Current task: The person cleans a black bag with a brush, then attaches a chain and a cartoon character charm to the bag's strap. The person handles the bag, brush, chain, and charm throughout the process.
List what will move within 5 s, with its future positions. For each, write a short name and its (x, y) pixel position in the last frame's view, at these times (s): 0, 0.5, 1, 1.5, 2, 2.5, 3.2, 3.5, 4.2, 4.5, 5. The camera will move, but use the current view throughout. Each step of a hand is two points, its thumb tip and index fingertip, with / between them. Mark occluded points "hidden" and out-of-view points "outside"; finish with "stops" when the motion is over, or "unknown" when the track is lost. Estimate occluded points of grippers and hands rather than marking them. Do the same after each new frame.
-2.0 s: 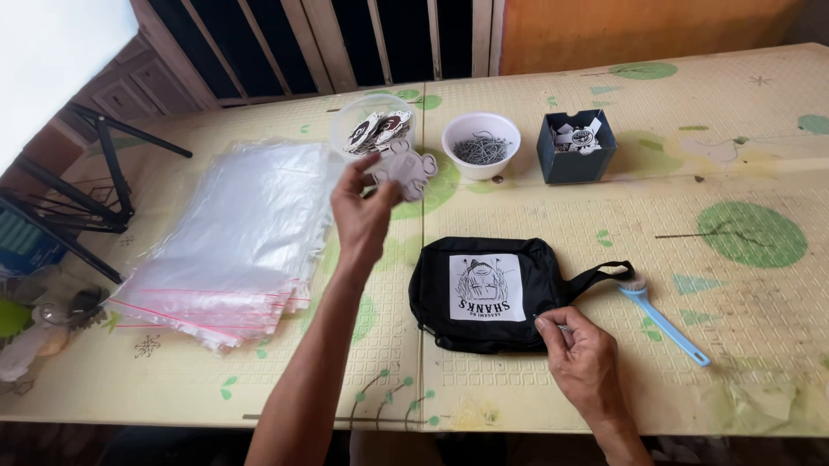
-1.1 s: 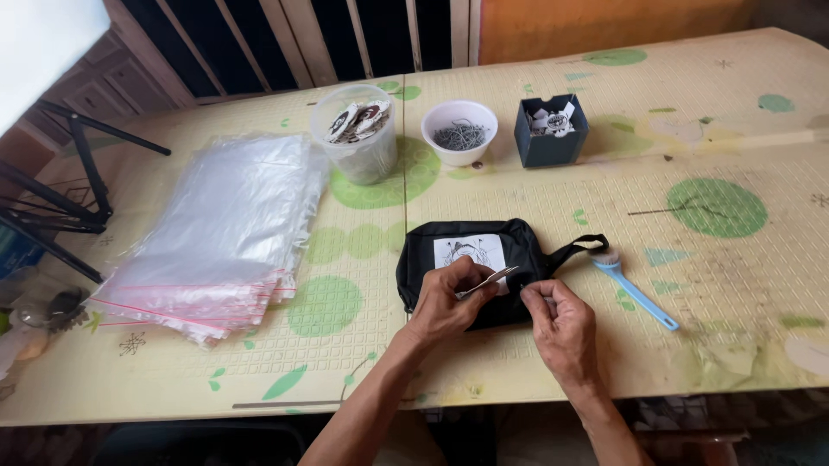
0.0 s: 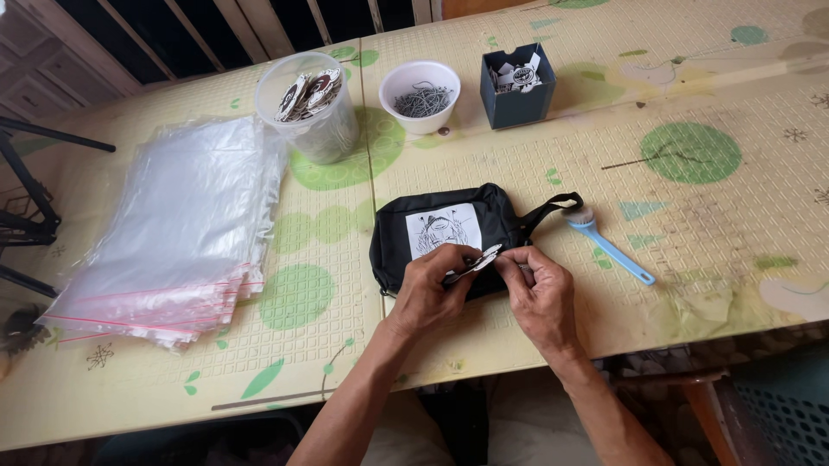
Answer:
thin silver chain: hidden hidden hidden hidden hidden hidden hidden hidden (509, 275) (516, 273) (527, 282)
left hand: (474, 270)/(462, 278) (476, 270)/(481, 257) (486, 263)/(497, 243) (489, 257)/(499, 246) (492, 262)/(484, 268) (490, 264)/(483, 272) (491, 297)/(488, 283) (497, 292)/(491, 279) (490, 269)/(497, 262) (500, 268)/(504, 262) (498, 264)/(503, 254)
right hand: (501, 262)/(496, 266) (504, 262)/(499, 265) (505, 265)/(497, 266) (505, 262)/(497, 263) (503, 266)/(498, 266) (500, 265)/(495, 267) (510, 267)/(507, 273) (510, 262)/(506, 270) (524, 275)/(518, 264) (523, 277)/(518, 270) (530, 279)/(521, 271)

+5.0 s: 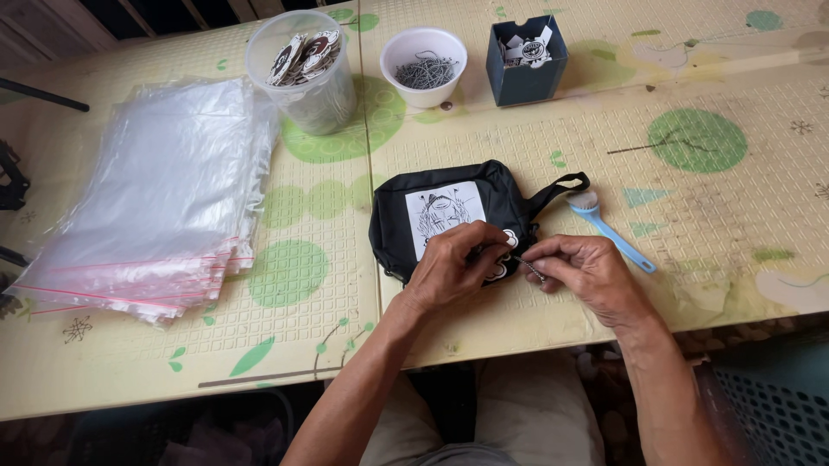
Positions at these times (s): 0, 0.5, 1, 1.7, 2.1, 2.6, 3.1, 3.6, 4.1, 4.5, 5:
thin silver chain: (528, 267) (522, 249) (514, 252) (509, 256) (506, 258) (506, 257) (511, 258) (525, 265) (518, 233) (520, 242) (521, 251)
left hand: (502, 248)/(508, 238) (506, 255)/(507, 237) (498, 251)/(499, 235) (497, 249)/(498, 238) (500, 252)/(502, 233) (500, 253)/(504, 235) (502, 251)/(503, 234) (495, 245)/(504, 236) (501, 240)/(512, 241) (506, 241)/(521, 240) (508, 268)/(516, 242)
right hand: (532, 264)/(523, 255) (533, 251)/(531, 246) (520, 254)/(520, 255) (514, 259)/(518, 266) (513, 259)/(516, 265) (511, 255)/(515, 263) (522, 262)/(523, 253) (544, 275)/(536, 261) (532, 246)/(518, 235) (517, 248)/(506, 244) (531, 246)/(527, 248)

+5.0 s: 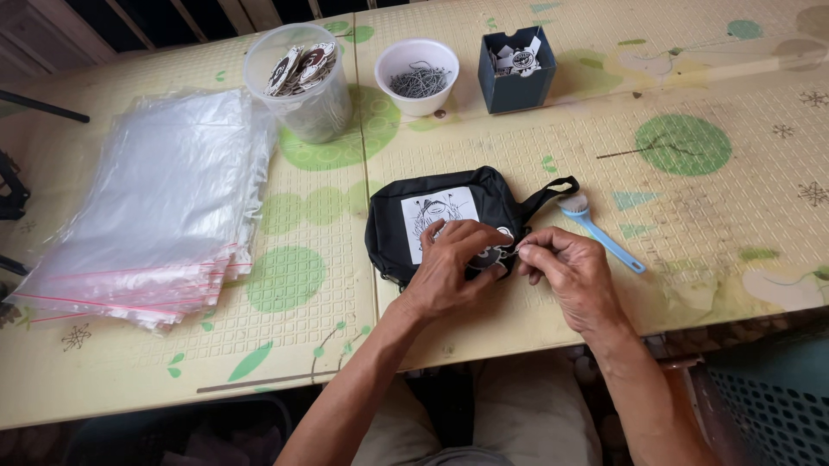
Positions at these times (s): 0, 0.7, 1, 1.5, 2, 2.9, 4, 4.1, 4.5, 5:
thin silver chain: (513, 252) (526, 259) (518, 267) (527, 271) (515, 257) (513, 254) (505, 240) stops
right hand: (522, 248)/(519, 250) (542, 266)/(544, 254) (524, 292)/(524, 283) (531, 260)/(517, 258) (522, 259)/(509, 267) (516, 263)/(507, 266) (517, 251)/(513, 252) (518, 254)/(509, 258) stops

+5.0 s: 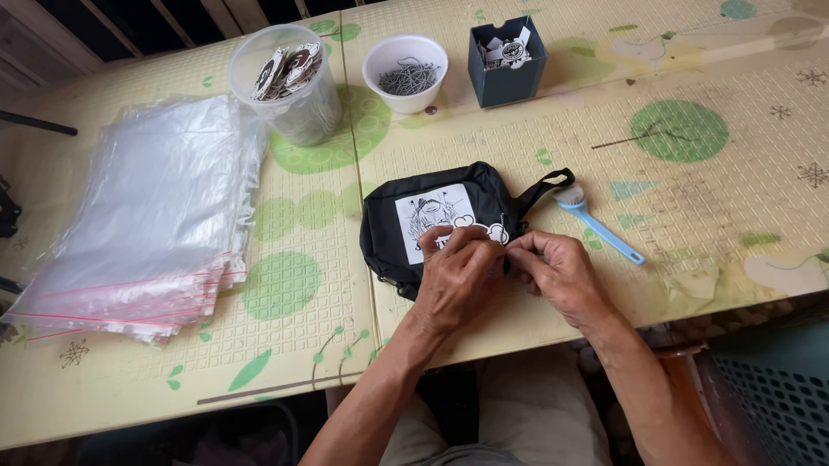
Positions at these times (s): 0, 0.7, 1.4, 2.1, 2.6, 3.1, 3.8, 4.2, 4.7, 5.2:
thin silver chain: (503, 241) (502, 251) (503, 252) (499, 251) stops
left hand: (496, 257)/(501, 256) (482, 256)/(484, 238) (489, 247)/(490, 241) (483, 251)/(480, 249) (485, 246)/(478, 248) (455, 236)/(450, 220) (383, 213)/(380, 201) (385, 209)/(380, 199) stops
right hand: (511, 250)/(503, 255) (509, 255)/(513, 251) (512, 255)/(515, 255) (510, 257)/(505, 261) (503, 262)/(505, 267) (496, 263)/(500, 268) (535, 56)/(533, 56) (495, 31)/(501, 36) (479, 25)/(493, 51) (514, 49)/(508, 42)

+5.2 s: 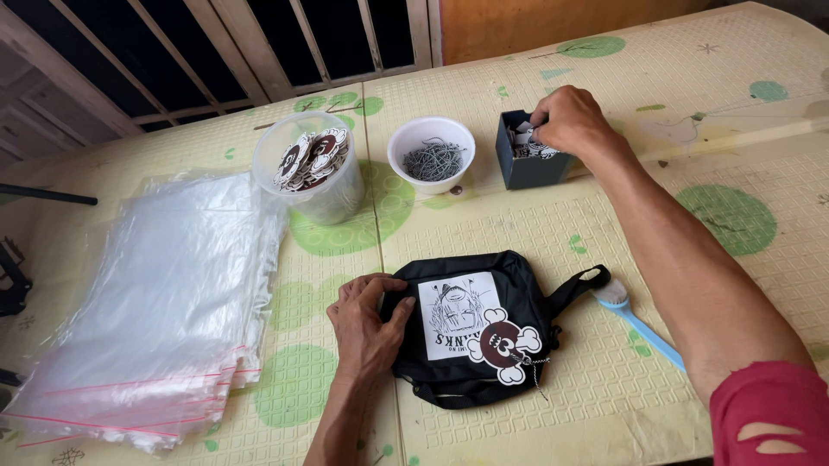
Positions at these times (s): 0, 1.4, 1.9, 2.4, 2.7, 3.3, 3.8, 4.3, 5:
black pouch with white print: (464, 328) (462, 328) (458, 333) (455, 349) (457, 352) (455, 345) (456, 349) (457, 350) (461, 333)
white NAWRI label sticker: hidden (549, 135) (507, 205) (442, 293) (428, 307) (424, 337) (430, 314) (433, 321) (436, 317)
left hand: (411, 302)/(405, 290) (408, 303)/(404, 290) (407, 302)/(397, 288) (395, 298)/(389, 278) (408, 308)/(403, 282) (418, 321)/(398, 277) (425, 332)/(408, 287) (416, 320)/(416, 307) (392, 312)/(394, 291)
right hand: (541, 133)/(534, 126) (548, 119)/(559, 123) (511, 190)/(502, 161) (467, 303)/(457, 304) (454, 319)/(446, 315) (444, 303)/(438, 299) (437, 299)/(427, 283) (446, 323)/(434, 308) (461, 321)/(458, 306)

